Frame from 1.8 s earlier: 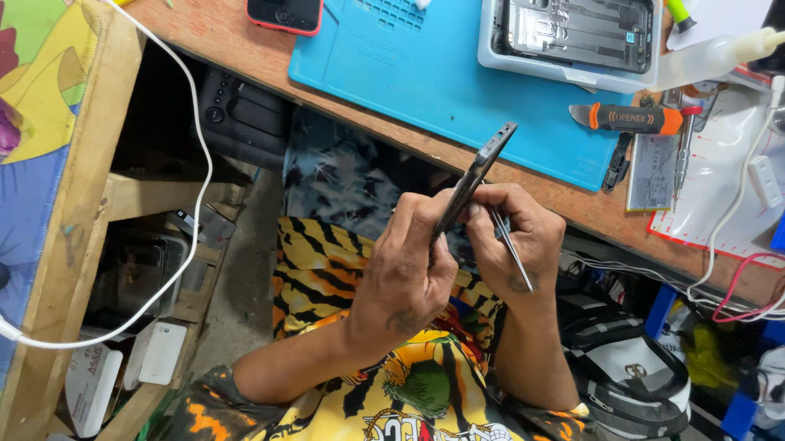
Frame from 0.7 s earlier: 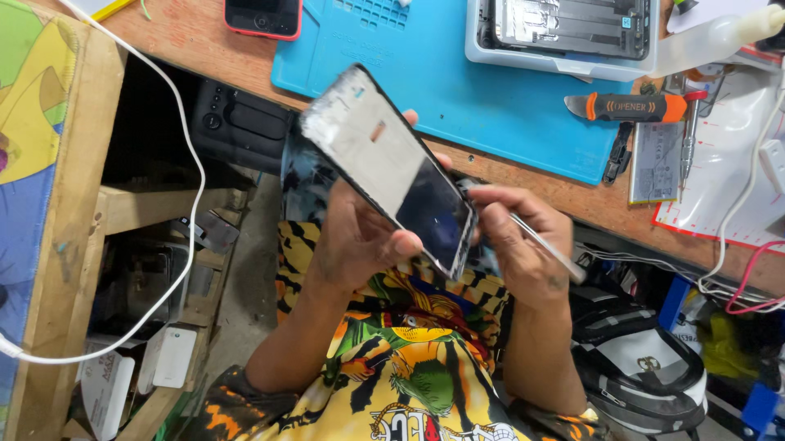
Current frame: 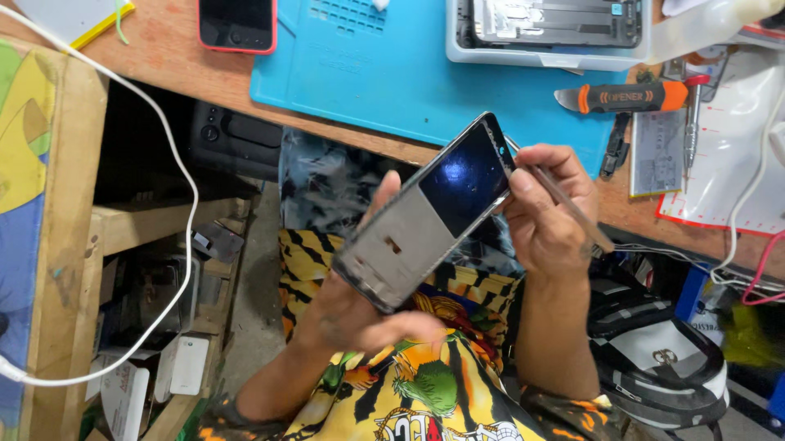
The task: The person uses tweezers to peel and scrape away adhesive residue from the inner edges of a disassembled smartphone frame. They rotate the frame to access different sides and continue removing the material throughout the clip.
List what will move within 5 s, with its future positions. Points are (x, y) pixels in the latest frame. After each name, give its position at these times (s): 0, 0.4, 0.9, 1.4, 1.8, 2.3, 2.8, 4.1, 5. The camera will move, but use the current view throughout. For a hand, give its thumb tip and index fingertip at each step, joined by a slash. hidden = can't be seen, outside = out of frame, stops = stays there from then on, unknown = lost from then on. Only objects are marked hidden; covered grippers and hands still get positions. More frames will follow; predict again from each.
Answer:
smartphone frame: (426, 211) (430, 223) (357, 140) (413, 136) (389, 145) (368, 150) (369, 132) (406, 184) (368, 123)
metal tweezers: (564, 200) (535, 157) (516, 189) (534, 216) (520, 209) (544, 206) (509, 228) (532, 247) (499, 227)
left hand: (432, 327)/(418, 212) (419, 251)/(429, 210) (378, 166)/(362, 133) (311, 207)/(333, 209) (378, 215)/(393, 207) (404, 185)/(408, 200) (403, 168)/(407, 174) (402, 203)/(421, 219) (395, 140)/(385, 137)
right hand: (522, 176)/(527, 155) (487, 145)/(491, 119) (524, 208)/(504, 179) (495, 209)/(516, 196) (482, 205)/(502, 192) (548, 199)/(535, 161) (497, 210)/(503, 205) (520, 239)/(504, 211) (486, 205)/(477, 190)

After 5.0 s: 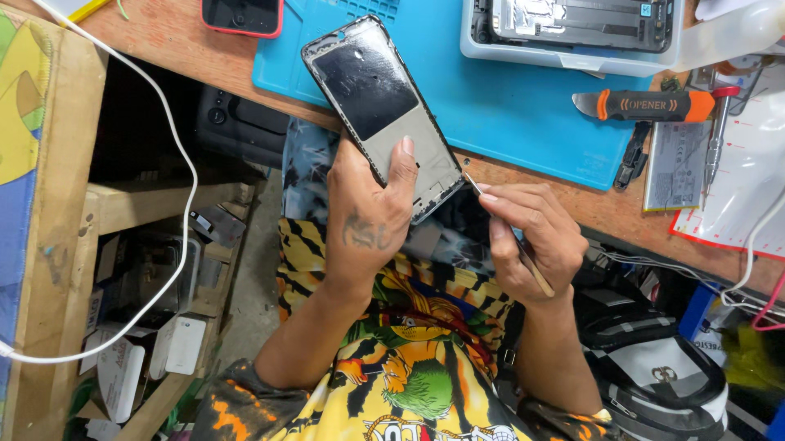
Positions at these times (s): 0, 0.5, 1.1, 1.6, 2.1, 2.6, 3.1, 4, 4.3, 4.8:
smartphone frame: (381, 119) (382, 116) (384, 118) (382, 119) (376, 122) (378, 124) (383, 153) stops
metal tweezers: (510, 236) (509, 230) (499, 220) (500, 219) (479, 180) (482, 190) (466, 180) (457, 166) (454, 157) (459, 164)
left hand: (409, 139)/(399, 134) (408, 138)/(399, 135) (411, 140)/(401, 141) (409, 139)/(399, 137) (404, 138)/(396, 130) (404, 151)/(399, 141) (406, 174)/(405, 152) (402, 172)/(404, 155) stops
right hand: (499, 213)/(491, 196) (496, 207)/(486, 192) (485, 185)/(474, 173) (488, 189)/(477, 175) (463, 147)/(453, 136) (467, 162)/(456, 150) (451, 149)/(441, 135) (441, 135)/(431, 121) (433, 133)/(424, 112) (441, 135)/(432, 118)

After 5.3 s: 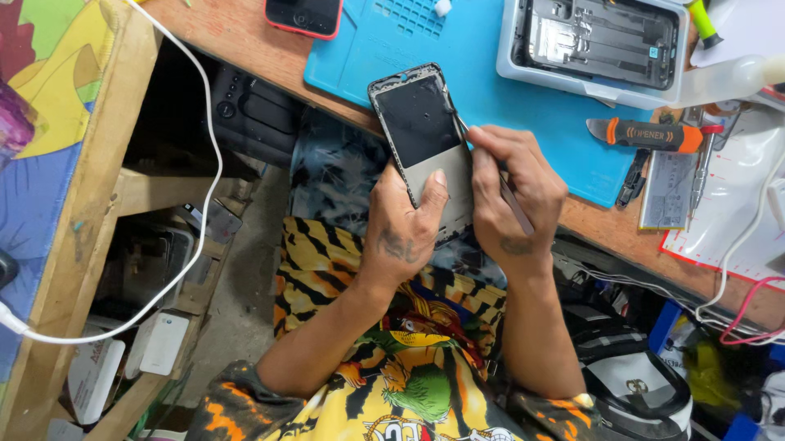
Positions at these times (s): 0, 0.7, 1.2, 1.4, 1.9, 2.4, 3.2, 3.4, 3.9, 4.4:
smartphone frame: (424, 154) (426, 158) (428, 159) (437, 163) (459, 154) (472, 136) (472, 136) (472, 139) (451, 207) (455, 206)
metal tweezers: (495, 173) (485, 148) (501, 125) (524, 147) (597, 228) (562, 255) (599, 250) (554, 203) (546, 264) (523, 216)
left hand: (441, 172)/(440, 161) (443, 175)/(441, 160) (441, 175)/(444, 165) (447, 178)/(450, 169) (464, 218)/(463, 167) (463, 194)/(444, 187) (440, 240)/(440, 234) (449, 227)/(440, 219) (461, 216)/(449, 185) (453, 209)/(454, 171)
right hand: (482, 142)/(476, 125) (471, 116)/(466, 101) (480, 106)/(471, 86) (513, 132)/(503, 111) (597, 220)/(588, 196) (560, 256)/(559, 232) (565, 247)/(579, 215) (478, 227)/(545, 183) (463, 297)/(531, 242) (527, 211)/(519, 184)

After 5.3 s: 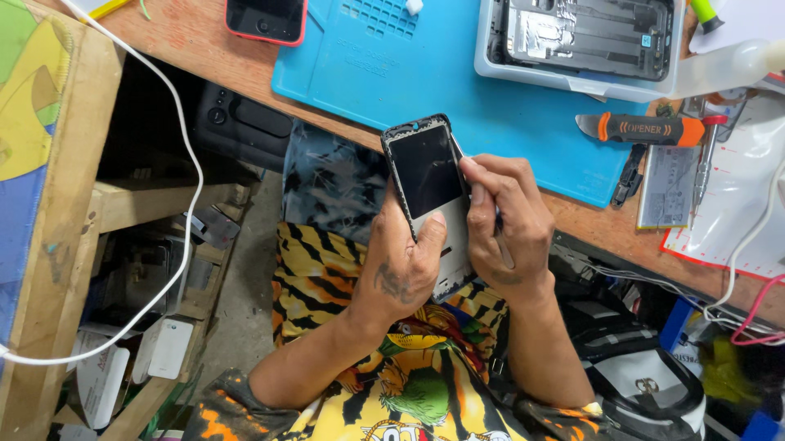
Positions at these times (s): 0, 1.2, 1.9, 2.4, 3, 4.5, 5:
smartphone frame: (433, 206) (432, 205) (431, 210) (418, 206) (421, 205) (442, 133) (442, 133)
metal tweezers: (487, 196) (503, 279) (489, 192) (510, 157) (508, 149) (533, 259) (558, 261)
left hand: (434, 214)/(427, 172) (434, 208)/(429, 168) (431, 213)/(431, 171) (413, 211)/(427, 178) (413, 210)/(428, 180) (437, 192)/(418, 179) (381, 207)/(381, 233)
right hand: (481, 179)/(469, 160) (504, 257)/(490, 235) (482, 165)/(468, 149) (494, 137)/(476, 126) (483, 136)/(470, 123) (506, 267)/(518, 245) (517, 262)/(513, 236)

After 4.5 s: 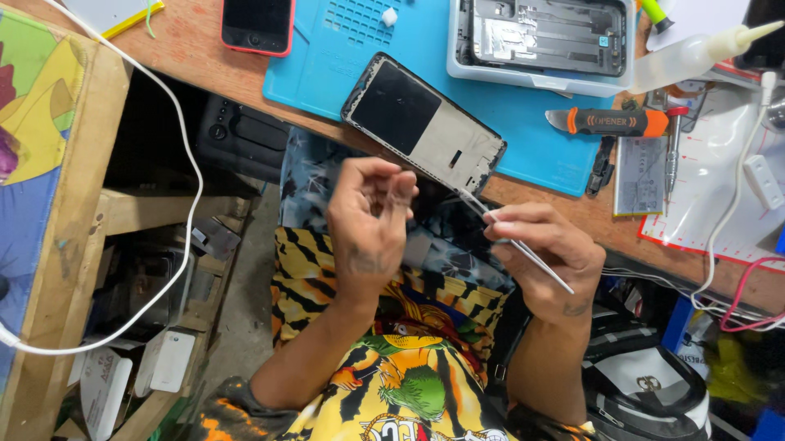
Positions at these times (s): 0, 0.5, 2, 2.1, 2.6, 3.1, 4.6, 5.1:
smartphone frame: (423, 125) (423, 125) (395, 203) (395, 186) (384, 186) (385, 193) (381, 185) (378, 179)
metal tweezers: (515, 241) (534, 236) (528, 198) (530, 198) (512, 201) (494, 220) (500, 191) (517, 165)
left hand: (422, 180)/(404, 170) (373, 201)/(374, 226) (456, 235)/(417, 164) (432, 200)/(427, 175) (423, 192)/(434, 185) (423, 200)/(431, 186) (418, 189)/(428, 182) (416, 183)/(427, 186)
right hand: (492, 251)/(500, 228) (497, 241)/(492, 216) (485, 206)/(513, 191) (496, 204)/(510, 181) (520, 199)/(510, 169) (497, 214)/(484, 190) (505, 184)/(485, 166) (507, 155)/(491, 146)

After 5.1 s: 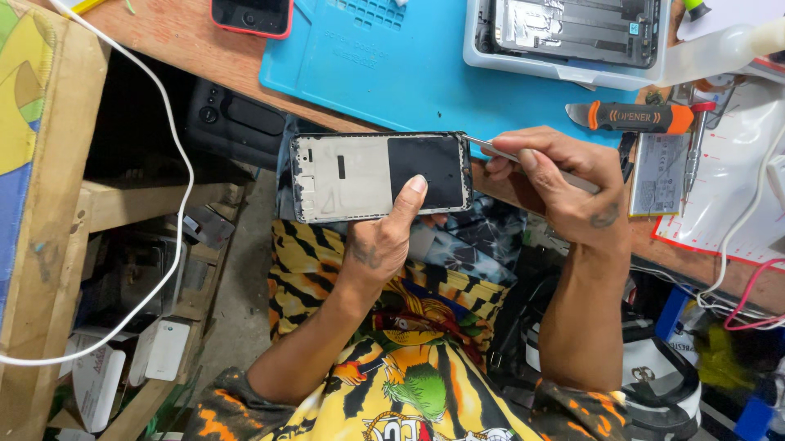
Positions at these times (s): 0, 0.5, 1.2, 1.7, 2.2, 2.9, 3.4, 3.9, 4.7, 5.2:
smartphone frame: (381, 176) (381, 171) (380, 167) (382, 163) (393, 157) (434, 118) stops
metal tweezers: (532, 164) (534, 155) (531, 158) (580, 183) (563, 209) (552, 230) (551, 264) (550, 151) (479, 138) (491, 163)
left hand: (422, 181)/(433, 184) (420, 176)/(433, 189) (420, 175)/(432, 190) (429, 179)/(434, 189) (440, 181)/(467, 189) (462, 191)/(478, 198) (432, 226)/(427, 231) (435, 160)/(434, 194) (427, 160)/(437, 181) (424, 160)/(438, 183)
right hand: (522, 152)/(504, 142) (517, 150)/(506, 139) (523, 156)/(516, 142) (600, 189)/(576, 169) (569, 217)/(557, 189) (568, 243)/(556, 214) (573, 256)/(541, 241) (517, 161)/(523, 141) (445, 172)/(463, 149) (467, 181)/(471, 174)

